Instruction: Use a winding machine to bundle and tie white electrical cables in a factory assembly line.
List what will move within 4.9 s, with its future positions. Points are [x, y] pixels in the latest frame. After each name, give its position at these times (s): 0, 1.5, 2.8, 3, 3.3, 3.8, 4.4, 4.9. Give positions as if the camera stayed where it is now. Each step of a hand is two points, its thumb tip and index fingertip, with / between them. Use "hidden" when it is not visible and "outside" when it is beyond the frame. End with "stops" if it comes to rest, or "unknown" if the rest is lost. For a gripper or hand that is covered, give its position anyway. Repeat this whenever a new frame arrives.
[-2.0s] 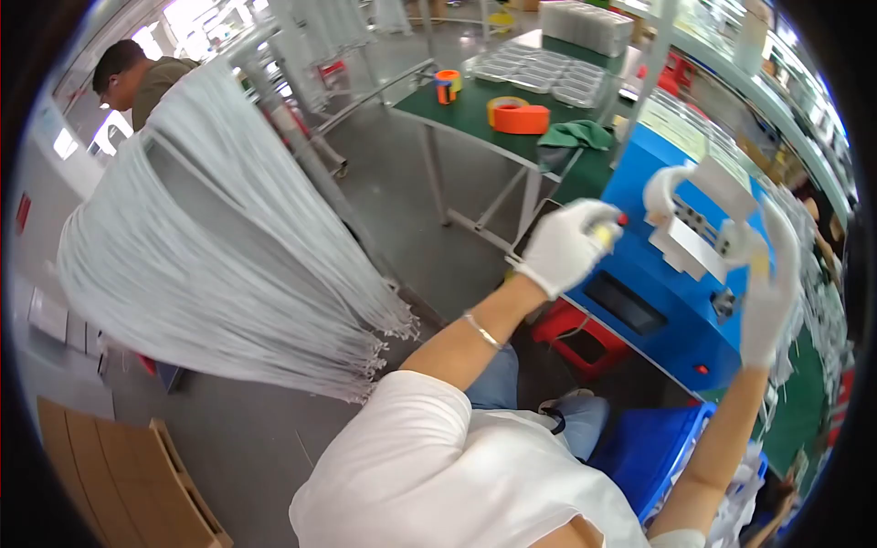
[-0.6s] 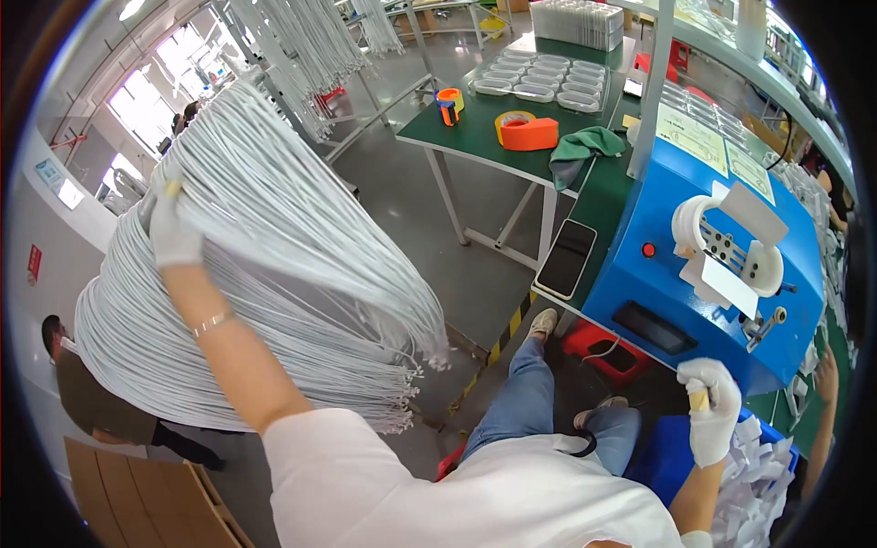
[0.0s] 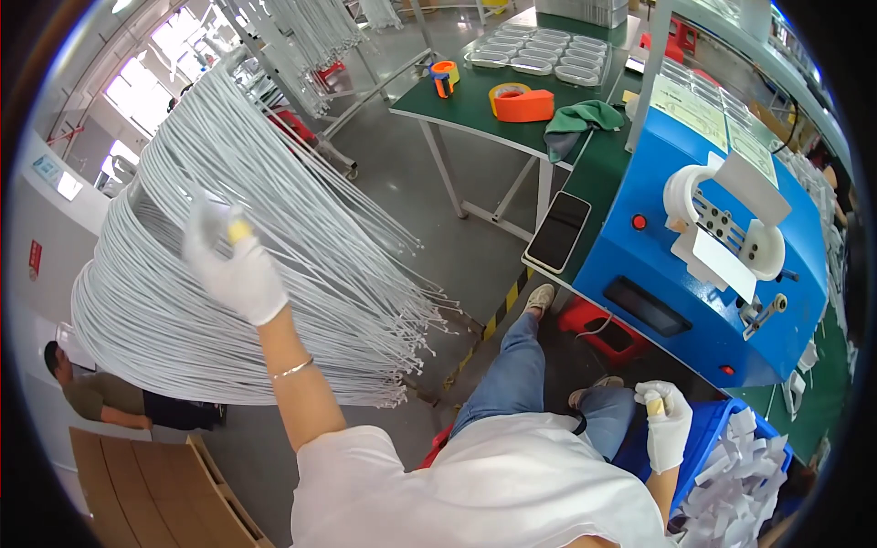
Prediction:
white electrical cable: hidden [643, 340] [728, 328] [760, 326] [768, 323] [813, 320] [811, 289] [816, 324]
left hand: [241, 206]/[198, 199] [678, 425]/[707, 364] [658, 256]/[655, 251] [656, 202]/[652, 198] [661, 194]/[654, 191] [652, 258]/[630, 188] [436, 421]/[429, 417] [632, 478]/[627, 488]
right hand: [649, 393]/[645, 390] [738, 435]/[718, 439] [768, 399]/[765, 395] [785, 393]/[782, 390] [798, 395]/[794, 394] unknown

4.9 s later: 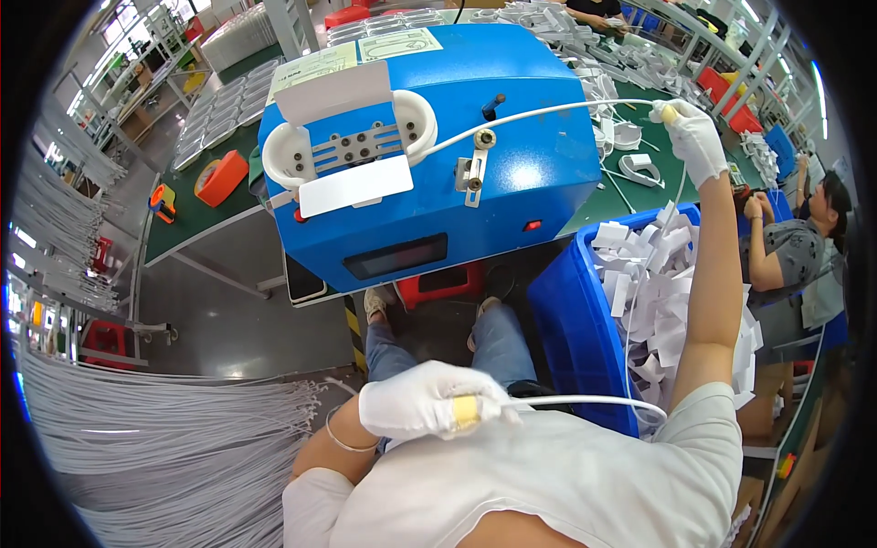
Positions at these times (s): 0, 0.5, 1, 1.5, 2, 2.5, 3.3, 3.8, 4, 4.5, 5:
white electrical cable: [575, 105] [579, 104] [544, 119] [484, 129] [471, 131] [446, 143] [417, 125] [330, 106] stops
left hand: [492, 410]/[508, 415] [241, 436]/[257, 445] [362, 385]/[380, 396] [473, 404]/[479, 406] [487, 382]/[500, 360] [505, 350]/[520, 321] [353, 77]/[382, 63] [267, 131]/[279, 119] [285, 125]/[285, 111] [308, 103]/[305, 67] [324, 117]/[319, 96]
right hand: [661, 107]/[652, 111] [655, 114]/[645, 113] [670, 133]/[664, 134] [558, 135]/[565, 147] [555, 137]/[557, 149] [526, 144]/[527, 155] [430, 12]/[440, 5] [392, 95]/[372, 84] [405, 113]/[379, 89] [363, 93]/[349, 81] [372, 85]/[347, 80]

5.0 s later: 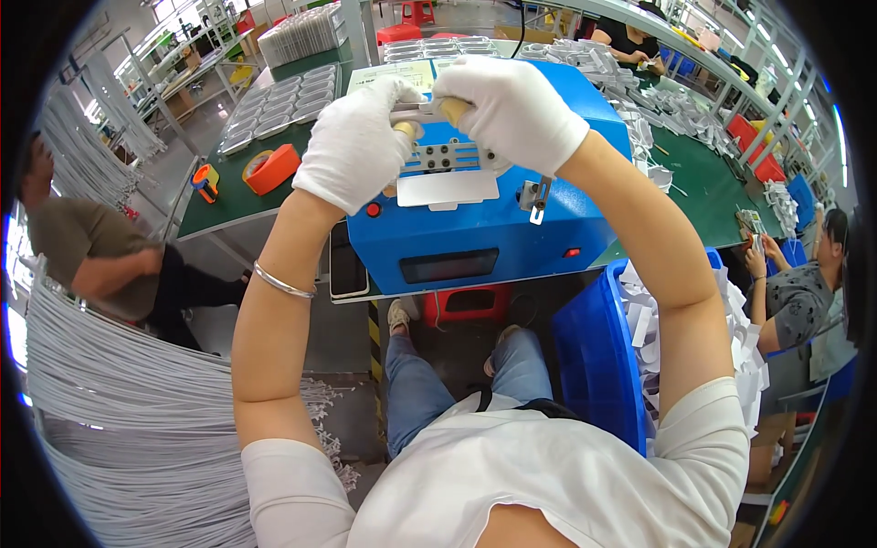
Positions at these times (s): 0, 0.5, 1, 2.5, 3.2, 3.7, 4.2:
white electrical cable: [418, 116] [413, 115] [421, 136] [678, 233] [678, 233] [678, 233] hidden
white cardboard cable sleeve: [441, 153] [441, 151] [440, 153] [685, 245] [685, 245] [685, 245] hidden
white cardboard cable sleeve: hidden hidden hidden hidden hidden [742, 311] [615, 194]
blue plastic bin of sleeves: [655, 349] [655, 349] [655, 349] [673, 365] [664, 359] stops
left hand: [412, 125]/[408, 105] [403, 125]/[399, 105] [359, 186]/[364, 161] [519, 328]/[528, 313] [514, 333]/[522, 325] [499, 322]/[506, 312] [587, 252]/[578, 212]
right hand: [460, 105]/[439, 96] [440, 122]/[435, 113] [448, 133]/[437, 107] [648, 418]/[618, 411] [639, 392]/[618, 386] [756, 309]/[756, 301] [638, 209]/[621, 202]

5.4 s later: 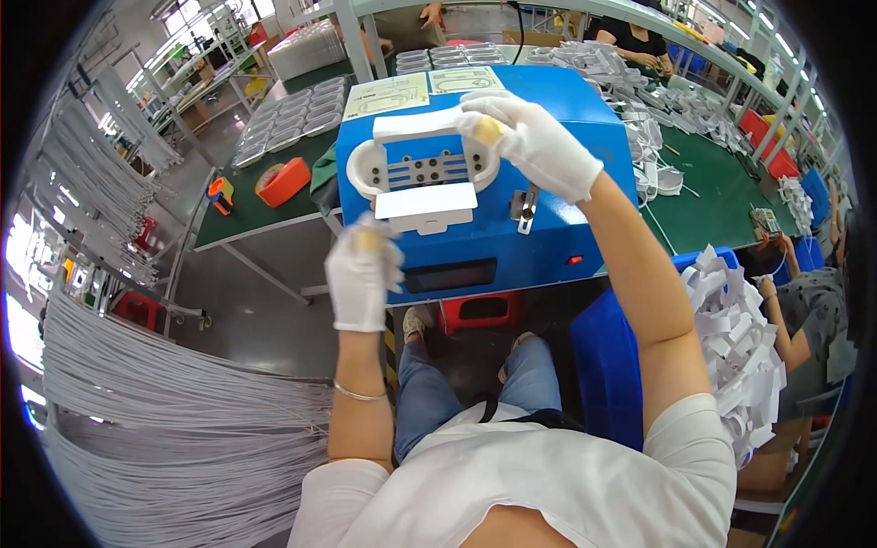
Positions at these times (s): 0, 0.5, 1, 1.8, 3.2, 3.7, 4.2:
white electrical cable: hidden hidden hidden [304, 314] [525, 235] [555, 188] [585, 156]
left hand: [367, 210]/[387, 220] [430, 214]/[442, 211] [149, 326]/[132, 342] [558, 343]/[560, 349] [339, 255]/[360, 244] [350, 191]/[354, 195] [368, 197]/[355, 195]
right hand: [470, 126]/[460, 110] [446, 121]/[439, 118] [532, 140]/[520, 133] [381, 318]/[354, 272] [691, 231]/[687, 237] [701, 220]/[698, 223] [692, 150]/[688, 149]

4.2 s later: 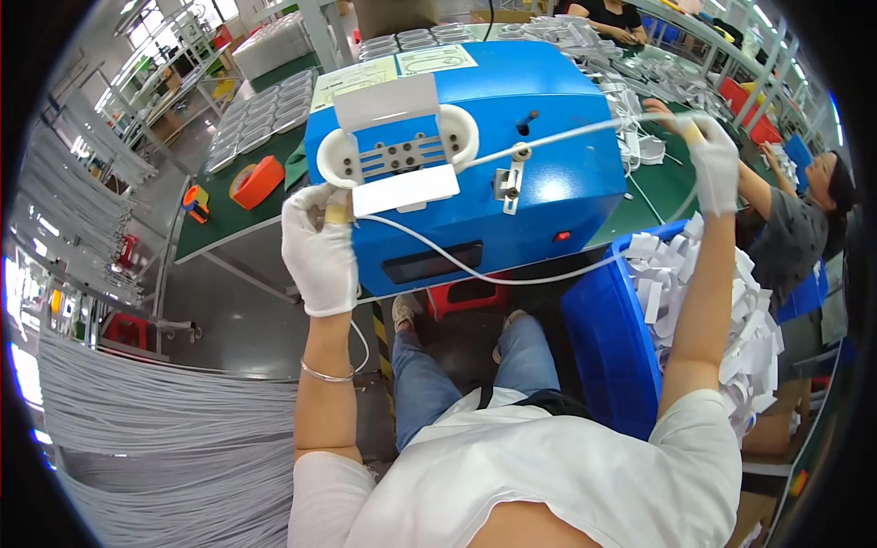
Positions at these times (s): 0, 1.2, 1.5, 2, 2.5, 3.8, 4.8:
white electrical cable: [575, 133] [510, 149] [492, 162] [479, 171] [459, 192] [392, 117] [387, 115]
left hand: [349, 191]/[335, 189] [502, 353]/[509, 345] [511, 372]/[522, 362] [509, 389]/[520, 376] [510, 343]/[528, 317] [364, 125]/[362, 109] [373, 126]/[371, 105]
right hand: [684, 124]/[680, 124] [658, 150]/[659, 158] [627, 173]/[631, 183] [634, 219]/[632, 250] [597, 177]/[591, 191] [445, 114]/[436, 103] [418, 104]/[399, 100]

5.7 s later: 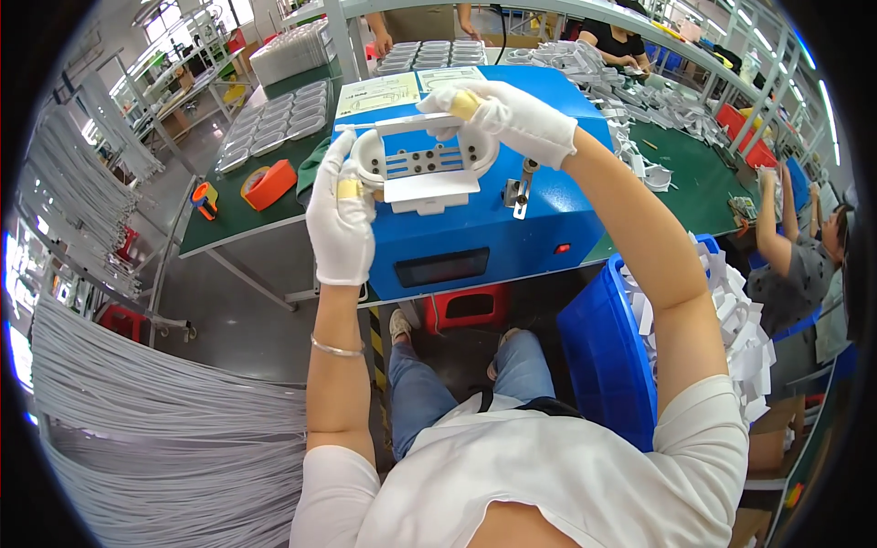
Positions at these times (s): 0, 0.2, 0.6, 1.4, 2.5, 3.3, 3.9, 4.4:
white electrical cable: [411, 137] [412, 142] [428, 143] [648, 202] [669, 213] stops
white cardboard cable sleeve: [425, 159] [428, 164] [428, 164] [647, 206] [670, 217] stops
white cardboard cable sleeve: hidden hidden hidden hidden [700, 186] [474, 185] [415, 158] [416, 158]
left hand: [354, 170]/[349, 136] [349, 197]/[339, 163] [400, 207]/[418, 186] [433, 305]/[426, 271] [521, 308]/[529, 284] [412, 183]/[418, 145] [347, 141]/[350, 131] [410, 202]/[424, 204]
right hand: [451, 104]/[435, 98] [430, 134]/[425, 121] [441, 136]/[425, 129] [645, 209]/[647, 206] [716, 212]/[724, 195] [545, 227]/[513, 224] [478, 128]/[469, 117] [430, 118]/[437, 116]

